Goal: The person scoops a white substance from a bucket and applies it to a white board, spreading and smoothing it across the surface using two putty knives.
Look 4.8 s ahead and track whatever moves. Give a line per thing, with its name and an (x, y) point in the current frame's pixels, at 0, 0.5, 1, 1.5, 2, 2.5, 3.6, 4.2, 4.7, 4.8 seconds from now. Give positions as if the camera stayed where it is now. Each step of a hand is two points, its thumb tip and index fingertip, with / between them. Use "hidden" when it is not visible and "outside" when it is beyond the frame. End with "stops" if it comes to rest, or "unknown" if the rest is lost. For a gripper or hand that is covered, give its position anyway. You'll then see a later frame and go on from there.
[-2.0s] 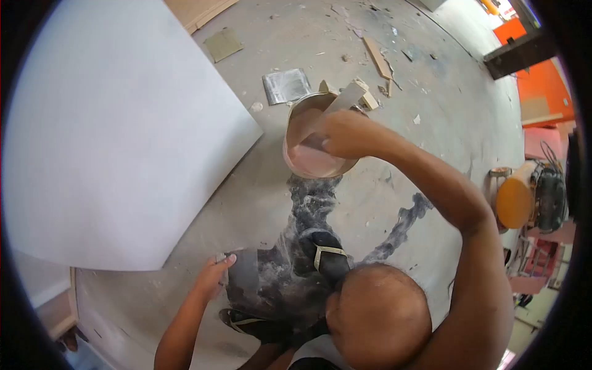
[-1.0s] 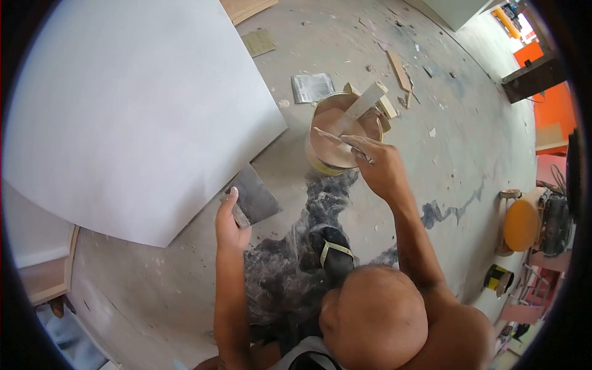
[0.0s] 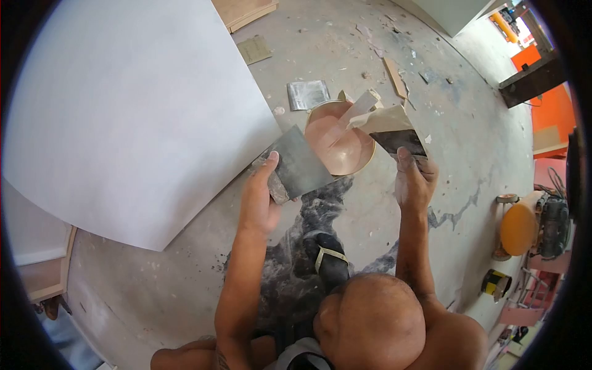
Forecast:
metal putty knife: (295, 166) (279, 166) (294, 171) (322, 155) (284, 180) (240, 189) (219, 220) (238, 213) (168, 195) (170, 197)
metal putty knife: (396, 135) (352, 152) (373, 141) (393, 152) (330, 157) (314, 174) (276, 217) (253, 153) (258, 161) (241, 188)
left hand: (274, 152)/(284, 153) (256, 155)/(266, 151) (275, 156)/(290, 154) (290, 136)/(311, 136) (246, 160)/(277, 142) (196, 189)/(214, 171) (182, 217)/(200, 197) (195, 218)/(208, 191) (182, 229)/(159, 182) (182, 227)/(150, 187)
right hand: (402, 154)/(402, 137) (361, 161)/(356, 150) (383, 159)/(383, 143) (408, 186)/(412, 169) (333, 189)/(324, 189) (310, 199)/(310, 173) (268, 224)/(255, 200) (257, 150)/(246, 161) (276, 156)/(267, 156) (255, 177)/(245, 181)

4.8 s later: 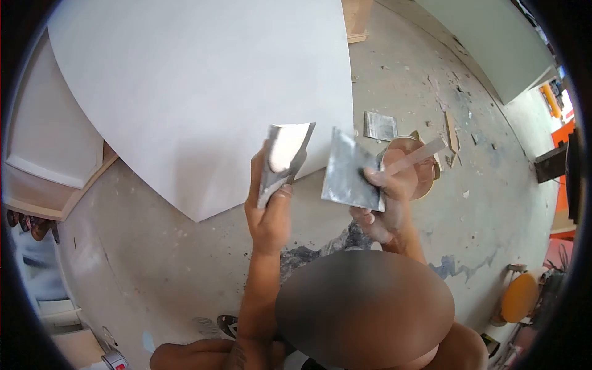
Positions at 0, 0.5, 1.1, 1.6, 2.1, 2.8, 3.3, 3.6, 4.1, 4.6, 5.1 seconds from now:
metal putty knife: (284, 159) (300, 174) (192, 280) (196, 285) (192, 277) (182, 273) (187, 274) (185, 274) (193, 254) (157, 253) (160, 263)
metal putty knife: (353, 173) (362, 170) (103, 141) (97, 138) (91, 128) (176, 208) (203, 218) (211, 218) (184, 265) (195, 194) (165, 250)
left hand: (283, 191)/(265, 143) (282, 195)/(304, 177) (188, 291)/(201, 279) (197, 297)/(195, 278) (192, 287)/(192, 273) (183, 284)/(183, 271) (189, 286)/(188, 275) (185, 285)/(187, 274) (178, 255)/(188, 247) (152, 263)/(155, 244) (166, 278)/(160, 265)
right hand: (372, 167)/(357, 169) (378, 162)/(355, 174) (108, 143)/(108, 133) (105, 139)/(104, 136) (99, 126)/(96, 123) (182, 214)/(168, 204) (209, 228)/(196, 220) (217, 230)/(206, 222) (189, 262)/(165, 262) (197, 202)/(199, 187) (163, 244)/(164, 246)

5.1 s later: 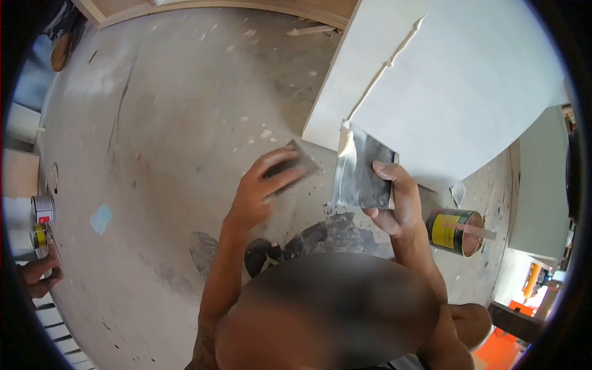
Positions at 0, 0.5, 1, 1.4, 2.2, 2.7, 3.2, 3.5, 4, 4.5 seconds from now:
metal putty knife: (294, 166) (245, 191) (240, 182) (281, 187) (302, 182) (265, 184) (281, 190) (281, 198) (258, 212) (246, 198)
metal putty knife: (364, 169) (324, 133) (318, 154) (342, 158) (397, 2) (320, 143) (321, 156) (311, 179) (291, 149) (270, 120)
left hand: (273, 186)/(304, 171) (247, 211)/(241, 185) (241, 199)/(237, 174) (255, 179)/(272, 171) (271, 173)/(294, 163) (235, 178)/(250, 169) (252, 181)/(273, 173) (250, 183)/(271, 172) (225, 202)/(246, 191) (219, 193)/(237, 182)
right hand: (380, 163)/(360, 162) (319, 146)/(317, 122) (317, 163)/(307, 144) (340, 172)/(336, 148) (407, 15)/outside (315, 154)/(309, 133) (324, 172)/(316, 146) (314, 191)/(296, 171) (292, 134)/(288, 131) (291, 115)/(272, 114)

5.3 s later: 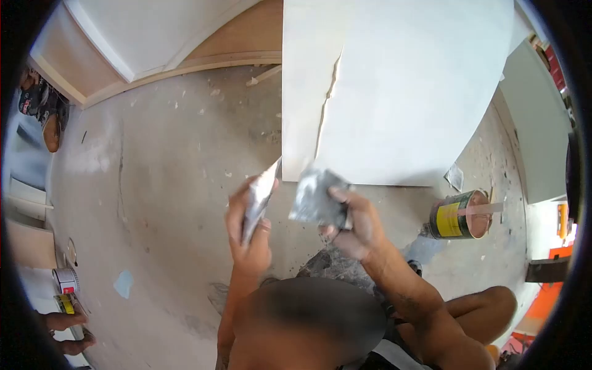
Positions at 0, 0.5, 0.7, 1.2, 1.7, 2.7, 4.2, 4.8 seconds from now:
metal putty knife: (260, 199) (295, 216) (297, 224) (284, 232) (287, 222) (284, 226) (323, 221) (314, 217)
metal putty knife: (320, 197) (384, 99) (357, 21) (356, 15) (324, 119) (336, 193) (371, 31) (354, 78)
left hand: (264, 217)/(254, 187) (282, 239)/(305, 209) (287, 241)/(306, 214) (283, 245)/(294, 214) (282, 243)/(291, 210) (270, 229)/(278, 215) (306, 239)/(336, 220) (302, 238)/(323, 212)
right hand: (341, 186)/(330, 182) (386, 110)/(377, 102) (375, 35)/(366, 21) (379, 29)/(366, 13) (328, 130)/(320, 110) (352, 202)/(341, 186) (387, 46)/(381, 27) (361, 86)/(354, 67)

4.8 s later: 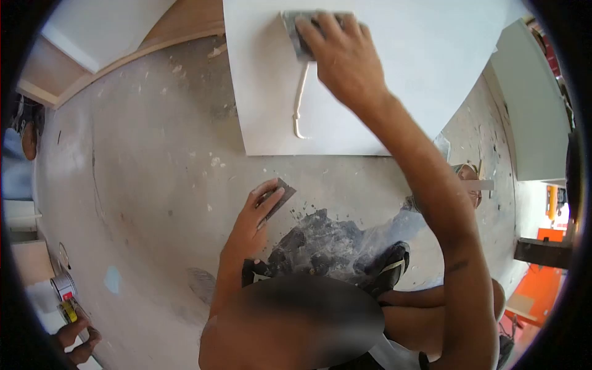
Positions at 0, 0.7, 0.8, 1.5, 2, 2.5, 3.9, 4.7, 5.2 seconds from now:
metal putty knife: (276, 198) (264, 206) (263, 207) (285, 200) (259, 176) (259, 183) (249, 178) (294, 193) (287, 188)
metal putty knife: (310, 34) (306, 154) (313, 157) (318, 226) (329, 166) (391, 24) (321, 148) (332, 224) (323, 185)
left hand: (265, 220)/(283, 192) (251, 225)/(267, 194) (252, 226)/(266, 196) (266, 188)/(285, 187) (260, 197)/(242, 164) (248, 208)/(267, 179) (247, 199)/(251, 164) (267, 183)/(282, 182) (287, 201)/(286, 172)
right hand: (319, 44)/(308, 21) (311, 168)/(300, 155) (318, 171)/(307, 160) (308, 231)/(300, 218) (343, 168)/(332, 160) (400, 38)/(396, 18) (327, 161)/(316, 146) (325, 230)/(325, 217) (339, 183)/(324, 178)

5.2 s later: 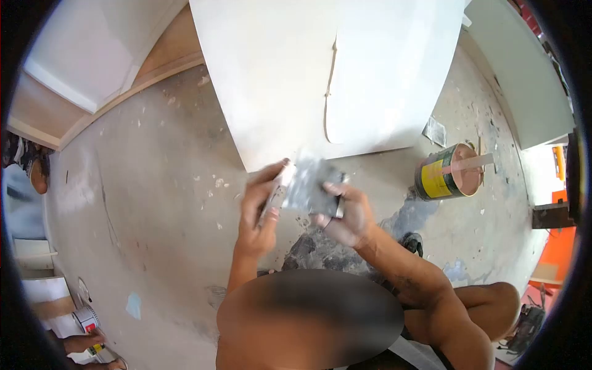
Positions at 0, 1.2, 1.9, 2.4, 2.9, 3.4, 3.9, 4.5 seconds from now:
metal putty knife: (277, 192) (285, 209) (271, 216) (273, 217) (273, 219) (276, 214) (275, 213) (302, 205)
metal putty knife: (314, 186) (334, 26) (341, 154) (357, 117) (356, 43) (347, 56) (341, 145) (351, 168)
left hand: (279, 204)/(273, 177) (276, 226)/(290, 203) (271, 229)/(278, 202) (272, 233)/(279, 205) (271, 234)/(275, 206) (274, 229)/(280, 201) (271, 230)/(276, 201) (280, 202)/(294, 191)
right hand: (329, 182)/(315, 180) (353, 37)/(337, 17) (348, 170)/(334, 158) (376, 129)/(357, 108) (367, 46)/(354, 27) (353, 70)/(341, 49) (344, 159)/(334, 145) (360, 178)/(349, 160)

